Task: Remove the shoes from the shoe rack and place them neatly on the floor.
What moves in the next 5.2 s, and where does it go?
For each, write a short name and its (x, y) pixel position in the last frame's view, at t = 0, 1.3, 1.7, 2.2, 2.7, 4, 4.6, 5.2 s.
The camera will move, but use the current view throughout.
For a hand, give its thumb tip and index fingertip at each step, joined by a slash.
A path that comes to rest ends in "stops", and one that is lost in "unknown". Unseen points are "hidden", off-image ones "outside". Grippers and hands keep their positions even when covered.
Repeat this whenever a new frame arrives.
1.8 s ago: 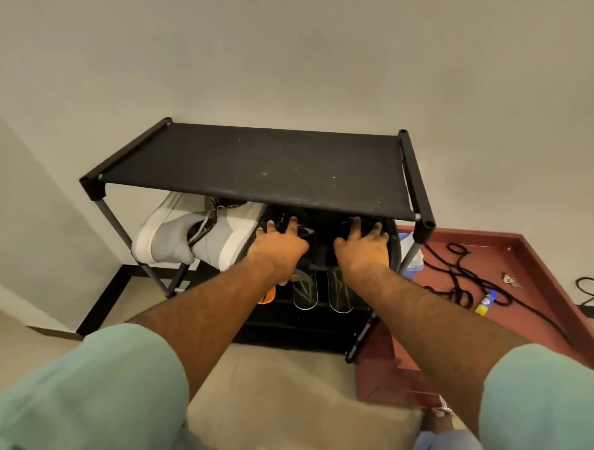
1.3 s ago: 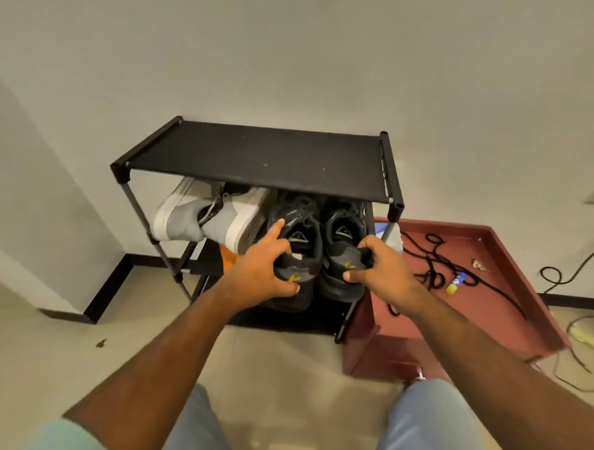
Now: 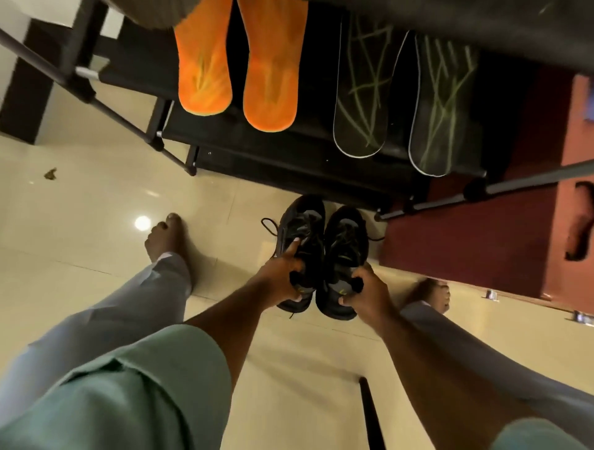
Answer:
black sneaker: (300, 249) (295, 259) stops
black sneaker: (343, 260) (334, 273) stops
white and grey sneaker: hidden hidden hidden hidden hidden (197, 229) (209, 226) (214, 236)
white and grey sneaker: hidden hidden hidden hidden hidden (242, 236) (249, 234) (249, 247)
left hand: (296, 300)/(306, 271) (293, 250)/(303, 204) outside/(60, 28) outside unknown
right hand: (339, 303)/(348, 284) (315, 257)/(332, 194) (151, 225)/(137, 66) unknown

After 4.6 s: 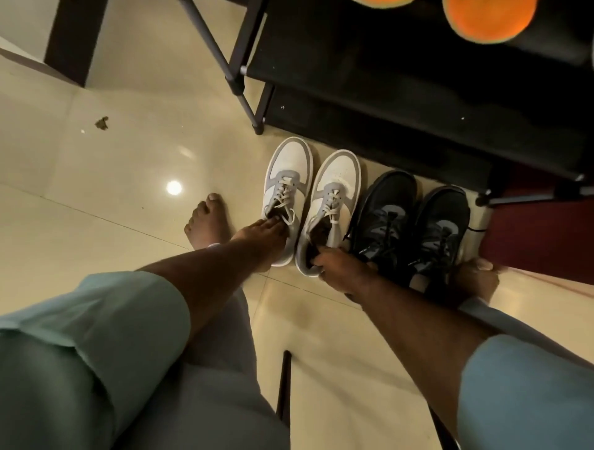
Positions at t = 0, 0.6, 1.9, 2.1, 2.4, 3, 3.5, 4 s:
white and grey sneaker: (285, 195) (308, 209) stops
black insole with green lines: outside outside outside (412, 233) (375, 283) (335, 376) (323, 335) (322, 324)
black insole with green lines: hidden hidden hidden outside (486, 322) (423, 395) (381, 356) (375, 350)
left hand: (270, 250)/(285, 217) (552, 229)/(570, 154) outside (501, 351)/(426, 230) (426, 367)/(384, 278) (382, 438)/(332, 367) (371, 382)/(316, 332) (356, 347)/(305, 312)
right hand: (323, 267)/(312, 257) (572, 298)/(554, 252) outside (506, 349)/outside (430, 351)/(512, 324) (391, 425)/(452, 401) (364, 390)/(410, 351) (373, 364)/(412, 324)

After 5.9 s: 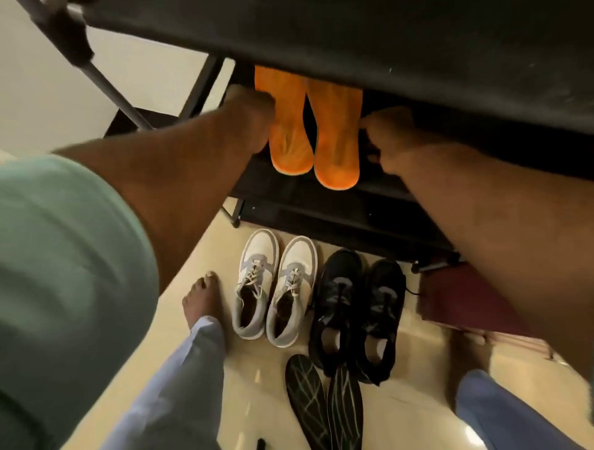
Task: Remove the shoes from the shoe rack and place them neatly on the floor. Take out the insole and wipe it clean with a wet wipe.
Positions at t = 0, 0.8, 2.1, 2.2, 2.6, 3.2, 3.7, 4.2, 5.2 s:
orange insole: (286, 121) (382, 351) (404, 377) (405, 377) (403, 386) stops
orange insole: (336, 135) (436, 347) (440, 379) (440, 381) stops
white wet wipe: hidden hidden hidden hidden hidden outside outside outside (480, 387)
left hand: (219, 271)/(223, 273) (368, 375)/(375, 373) (390, 401)/(386, 390) (389, 409)/(384, 399) (406, 396)/(409, 384) outside outside outside (421, 385)/(423, 370)
right hand: (360, 121)/(360, 119) (468, 399)/(458, 385) unknown

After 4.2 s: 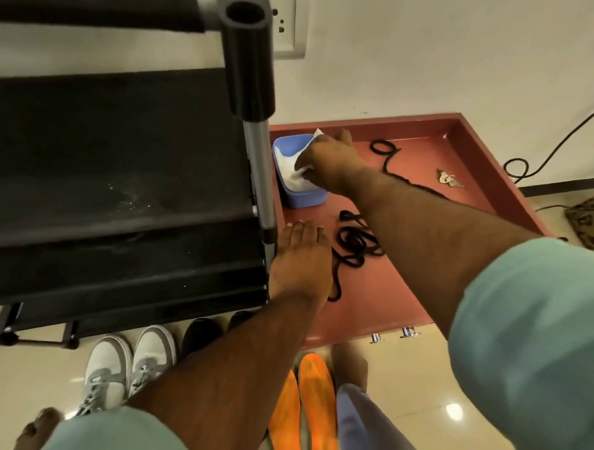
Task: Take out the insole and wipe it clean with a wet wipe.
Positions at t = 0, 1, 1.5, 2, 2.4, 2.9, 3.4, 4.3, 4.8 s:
orange insole: (317, 401) (317, 401) (317, 401) (318, 416) (308, 422) (316, 409) (305, 421) outside outside
white wet wipe: (297, 169) (290, 408) (305, 390) (309, 381) (298, 404) (308, 375) (299, 394) (137, 361) (159, 332)
left hand: (317, 247)/(318, 214) (250, 434)/(258, 415) (274, 415)/(273, 391) (265, 410)/(264, 389) outside/(233, 426) (279, 417)/(279, 388) (247, 430)/(254, 408) (85, 416)/(121, 405) (78, 364)/(142, 338)
right hand: (306, 166)/(297, 168) (284, 403)/(291, 394) (308, 386)/(313, 375) (304, 381)/(306, 366) (295, 407)/(301, 393) (301, 375)/(307, 369) (303, 391)/(302, 385) (144, 356)/(144, 346) (167, 324)/(161, 317)

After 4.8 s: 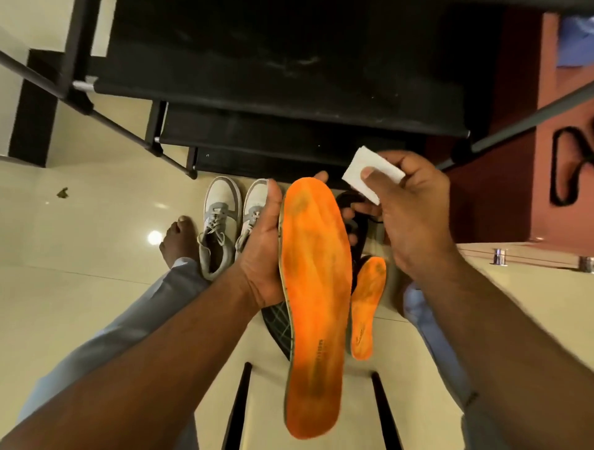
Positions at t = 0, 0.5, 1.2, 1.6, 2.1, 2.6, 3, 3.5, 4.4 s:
orange insole: (316, 302) (329, 309) (321, 314) (320, 316) (318, 315) (320, 320) (317, 318) (311, 317) (312, 321)
white wet wipe: (371, 174) (313, 212) (311, 216) (324, 208) (315, 235) (334, 207) (319, 222) (326, 222) (341, 238)
left hand: (275, 182)/(330, 177) (296, 193)/(336, 189) (297, 198)/(350, 225) (293, 198)/(349, 225) (298, 199)/(349, 227) (306, 205)/(355, 236) (299, 204)/(346, 232) (299, 197)/(354, 230) (302, 200)/(350, 232)
right hand: (366, 169)/(368, 158) (313, 217)/(309, 203) (311, 218)/(308, 207) (323, 212)/(315, 202) (309, 235)/(301, 233) (328, 207)/(322, 200) (312, 225)/(305, 218) (328, 223)/(316, 218) (338, 242)/(330, 239)

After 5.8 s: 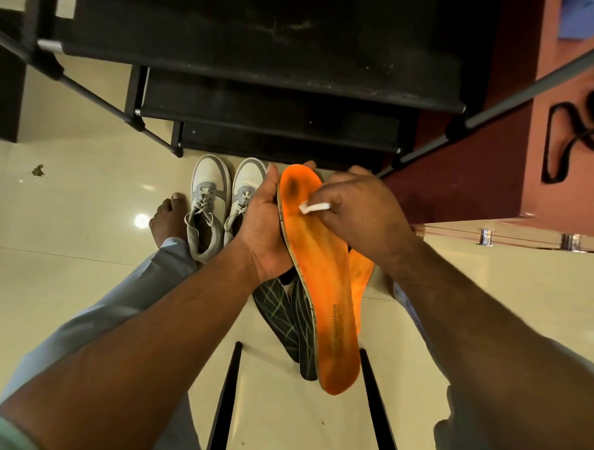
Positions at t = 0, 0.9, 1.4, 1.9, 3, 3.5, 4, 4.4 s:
orange insole: (323, 276) (333, 279) (330, 286) (318, 304) (303, 281) (301, 283) (291, 283) (286, 278)
white wet wipe: (315, 207) (314, 193) (334, 189) (355, 161) (311, 174) (310, 179) (330, 173) (314, 183)
left hand: (273, 167)/(317, 169) (287, 171)/(327, 170) (291, 175)/(349, 194) (285, 173)/(337, 201) (293, 166)/(350, 185) (294, 171)/(349, 196) (302, 178)/(345, 198) (299, 171)/(347, 195)
right hand: (313, 205)/(305, 204) (304, 192)/(299, 184) (324, 179)/(322, 170) (351, 159)/(351, 149) (318, 184)/(307, 173) (320, 189)/(312, 180) (335, 180)/(325, 171) (317, 189)/(306, 180)

